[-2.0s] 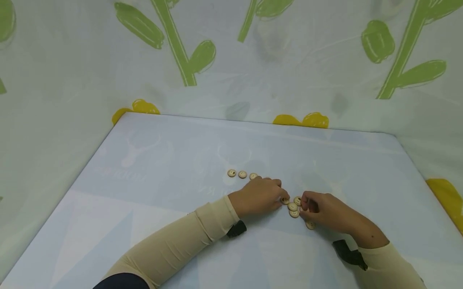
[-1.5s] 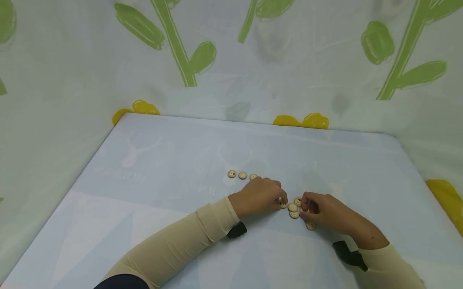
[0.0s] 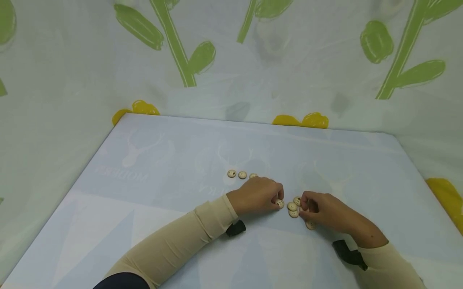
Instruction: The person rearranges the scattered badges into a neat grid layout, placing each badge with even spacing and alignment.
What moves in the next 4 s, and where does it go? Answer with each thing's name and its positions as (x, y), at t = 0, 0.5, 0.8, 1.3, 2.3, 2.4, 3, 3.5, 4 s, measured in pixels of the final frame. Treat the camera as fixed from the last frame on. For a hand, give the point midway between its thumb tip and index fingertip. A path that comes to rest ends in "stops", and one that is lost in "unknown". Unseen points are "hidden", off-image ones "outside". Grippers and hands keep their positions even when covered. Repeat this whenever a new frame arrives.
round wooden badge: (279, 204) (276, 191) (270, 183) (265, 179) (229, 172) (226, 172) (224, 177) (227, 182) (229, 183)
left hand: (280, 203) (275, 191) (270, 183) (264, 179) (227, 174) (224, 173) (220, 178) (225, 182) (226, 184)

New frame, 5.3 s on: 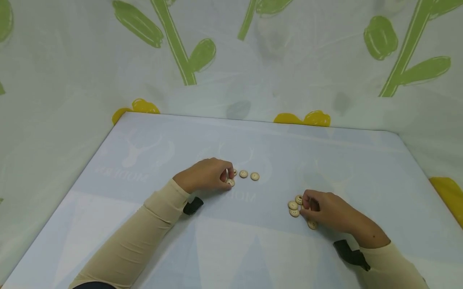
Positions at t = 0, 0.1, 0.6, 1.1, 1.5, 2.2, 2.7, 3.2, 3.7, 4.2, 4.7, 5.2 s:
left hand: (229, 184) (229, 184) (230, 173) (228, 169) (230, 169) (227, 165) (230, 168) (239, 176) (246, 183) (254, 192) (281, 202) (291, 207)

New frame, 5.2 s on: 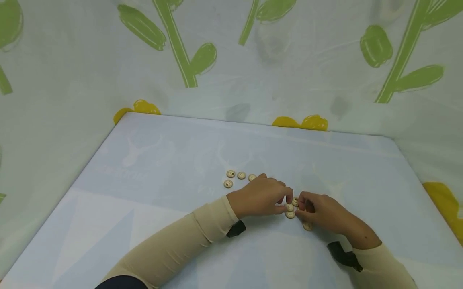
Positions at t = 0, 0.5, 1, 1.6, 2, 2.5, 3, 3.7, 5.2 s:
round wooden badge: (290, 207) (289, 206) (289, 206) (287, 206) (287, 208) (284, 207) (276, 190) (259, 180) (241, 185)
left hand: (286, 208) (289, 212) (289, 209) (288, 209) (287, 210) (282, 208) (275, 191) (257, 181) (239, 186)

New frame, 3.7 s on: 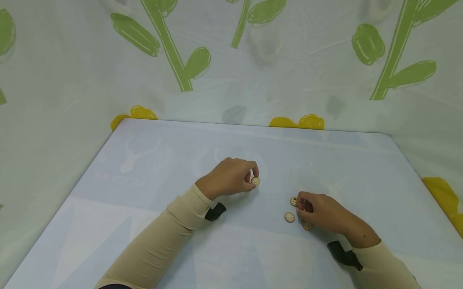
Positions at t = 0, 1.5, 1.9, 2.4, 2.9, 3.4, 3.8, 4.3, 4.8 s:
round wooden badge: (255, 181) (238, 186) (238, 186) (238, 186) hidden hidden hidden (237, 186) (237, 186)
left hand: (253, 182) (236, 188) (236, 188) (236, 188) (242, 188) (254, 197) (268, 203) (287, 212) (288, 214)

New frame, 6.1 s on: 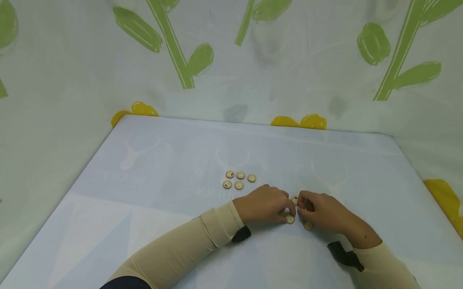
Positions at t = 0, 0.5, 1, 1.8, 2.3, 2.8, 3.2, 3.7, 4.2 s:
round wooden badge: (289, 218) (289, 218) (284, 210) (265, 192) (256, 188) (250, 188) stops
left hand: (290, 221) (288, 221) (283, 210) (263, 192) (254, 190) stops

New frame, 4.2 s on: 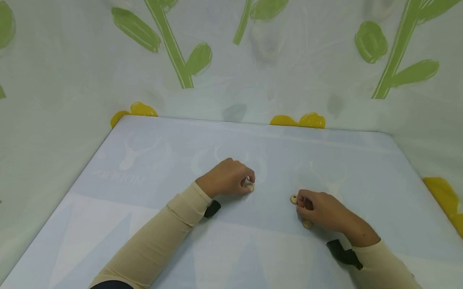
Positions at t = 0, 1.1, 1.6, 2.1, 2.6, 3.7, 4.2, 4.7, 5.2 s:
round wooden badge: (294, 199) (294, 199) (294, 199) (294, 199) (296, 200) (294, 200) (293, 199) (295, 191) (300, 185)
left hand: (250, 187) (281, 196) (288, 198) (293, 198) (295, 200) (294, 201) (292, 200) (295, 193) (299, 188)

